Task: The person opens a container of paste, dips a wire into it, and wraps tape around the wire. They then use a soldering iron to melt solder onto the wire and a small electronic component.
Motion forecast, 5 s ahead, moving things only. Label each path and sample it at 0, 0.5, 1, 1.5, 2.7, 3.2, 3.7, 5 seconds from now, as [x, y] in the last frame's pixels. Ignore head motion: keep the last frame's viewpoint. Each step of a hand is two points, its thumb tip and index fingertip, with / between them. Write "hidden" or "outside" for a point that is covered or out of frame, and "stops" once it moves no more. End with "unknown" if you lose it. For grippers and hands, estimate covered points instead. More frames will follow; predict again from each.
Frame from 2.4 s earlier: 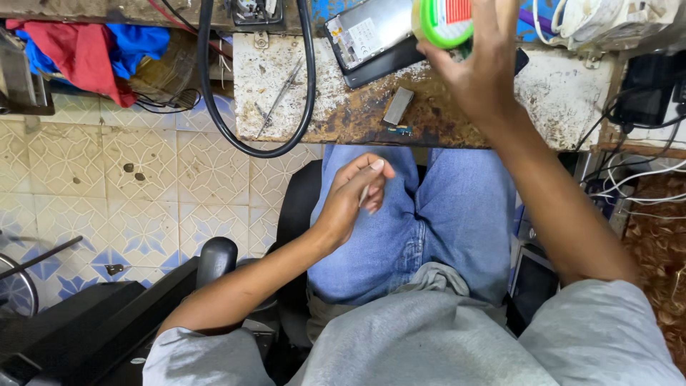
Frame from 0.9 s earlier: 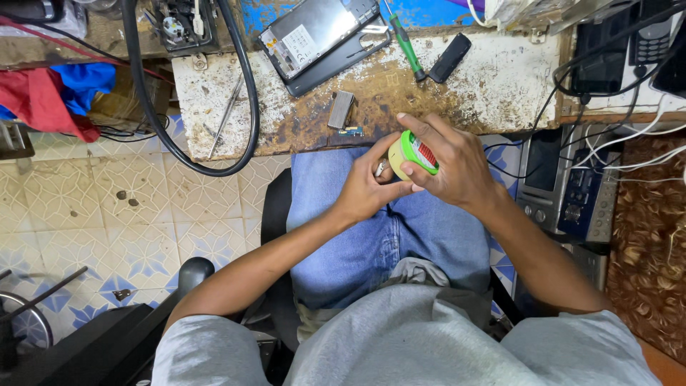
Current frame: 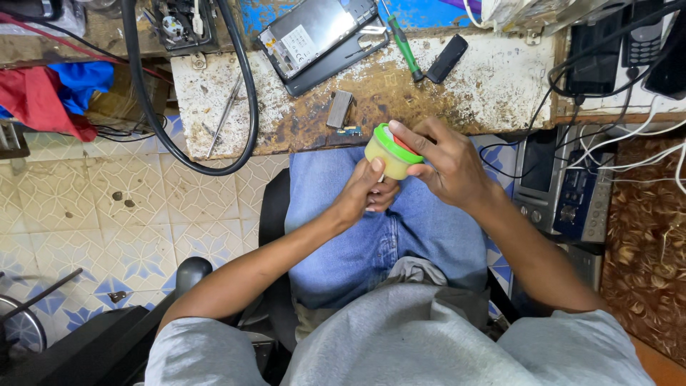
clear tub of yellow paste: [386, 159] [391, 172] [412, 182] [400, 156] [407, 161] stops
round green lid: [399, 143] [404, 158] [446, 118] [474, 83] stops
thin wooden stick: hidden hidden [419, 183] [404, 154] [416, 167] [421, 158] stops
left hand: [382, 162]/[377, 195] [387, 174]/[382, 207] [414, 213]/[426, 178] [396, 191]/[408, 148] [412, 203]/[416, 132] [410, 201]/[415, 134] [411, 201]/[418, 138] [406, 199]/[416, 144]
right hand: [412, 183]/[394, 129] [432, 193]/[394, 145] [489, 104]/[459, 116] [418, 215]/[419, 125] [438, 165]/[443, 171] [449, 157]/[445, 164] [445, 159]/[434, 163] [449, 157]/[445, 160]

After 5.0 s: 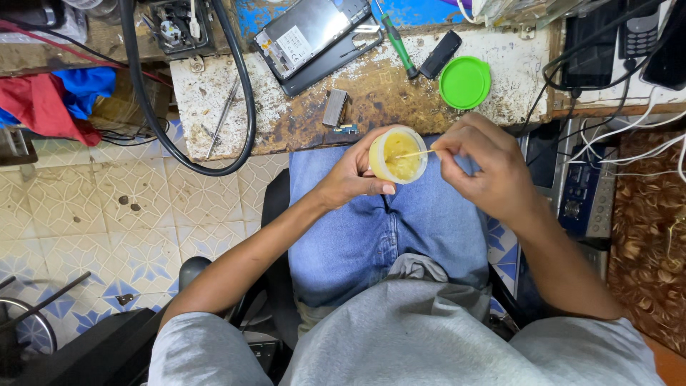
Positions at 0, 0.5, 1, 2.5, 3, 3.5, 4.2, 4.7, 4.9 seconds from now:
clear tub of yellow paste: [399, 154] [414, 171] [426, 104] [436, 94] stops
short white wire with connector: hidden [391, 187] [383, 195] [373, 185] stops
thin wooden stick: [414, 153] hidden hidden [397, 178] stops
left hand: [399, 194]/[409, 140] [413, 202]/[424, 169] [385, 212]/[402, 198] [371, 201]/[384, 189] stops
right hand: [440, 152]/[436, 154] [443, 171]/[440, 165] [440, 100]/[440, 96] [423, 184]/[414, 180] [429, 182]/[420, 176] [422, 182]/[415, 179] stops

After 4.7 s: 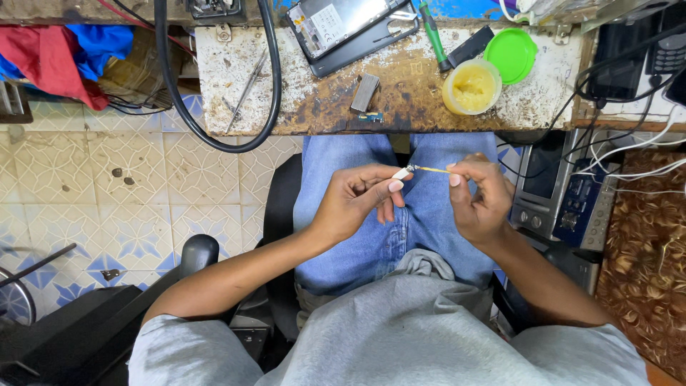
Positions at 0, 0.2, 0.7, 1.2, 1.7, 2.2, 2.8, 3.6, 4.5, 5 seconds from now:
short white wire with connector: [402, 174] [402, 174] [402, 174] [402, 174] [402, 174] [402, 174] [340, 89] outside [345, 89] [361, 68]
thin wooden stick: [433, 169] [431, 169] [433, 169] [430, 169] [432, 168] [440, 160] [475, 88] stops
white spool of solder: hidden hidden hidden hidden hidden hidden outside outside [360, 120] [369, 89]
left hand: [400, 190]/[411, 179] [400, 191]/[411, 180] [400, 190]/[412, 180] [399, 190]/[411, 178] [400, 191]/[412, 180] [399, 190]/[412, 181] [350, 106]/[359, 104] outside [339, 112]/[355, 117] [367, 84]/[378, 80]
right hand: [458, 178]/[451, 173] [455, 177]/[448, 172] [457, 176]/[449, 171] [455, 177]/[446, 172] [455, 177]/[447, 173] [462, 171]/[458, 167] [496, 102]/[492, 91] [506, 138]/[500, 127] [363, 141]/[363, 97] [388, 93]/[378, 88]

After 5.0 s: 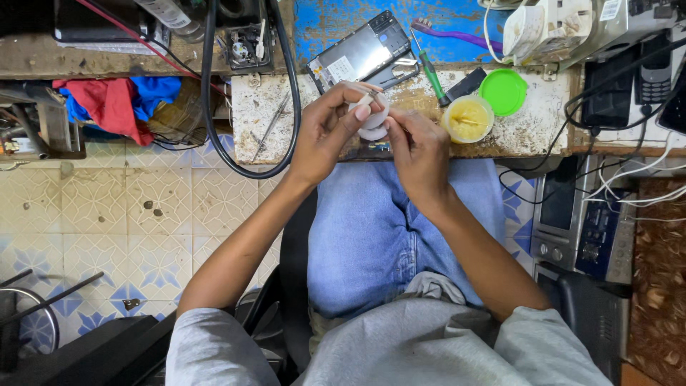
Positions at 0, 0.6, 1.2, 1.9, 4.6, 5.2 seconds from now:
short white wire with connector: [364, 101] [372, 109] [361, 119] [309, 153] [323, 186] [323, 181]
white spool of solder: [372, 118] [381, 117] [373, 116] [328, 131] stops
black-handled soldering iron: hidden hidden hidden hidden [586, 201] [422, 199]
left hand: [369, 113]/[379, 110] [376, 119]/[381, 119] [365, 130]/[372, 125] [313, 159]/[322, 159] [326, 199]/[329, 217] [324, 194]/[325, 209]
right hand: [390, 122]/[381, 119] [381, 143]/[390, 151] [379, 148]/[371, 152] [337, 165]/[336, 184] [600, 272]/[583, 235] [429, 210]/[445, 202]

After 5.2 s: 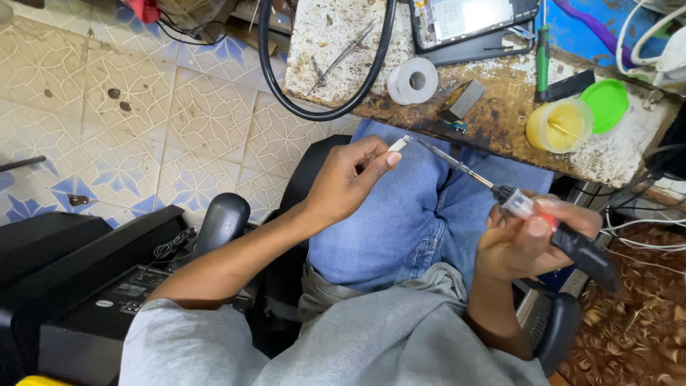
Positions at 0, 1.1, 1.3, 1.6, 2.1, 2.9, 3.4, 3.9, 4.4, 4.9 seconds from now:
black-handled soldering iron: [525, 208] [517, 179] stops
left hand: [397, 162]/[387, 178] [387, 151]/[396, 150] stops
right hand: [541, 226]/[546, 218] [539, 194]/[539, 186] [537, 192]/[536, 185] stops

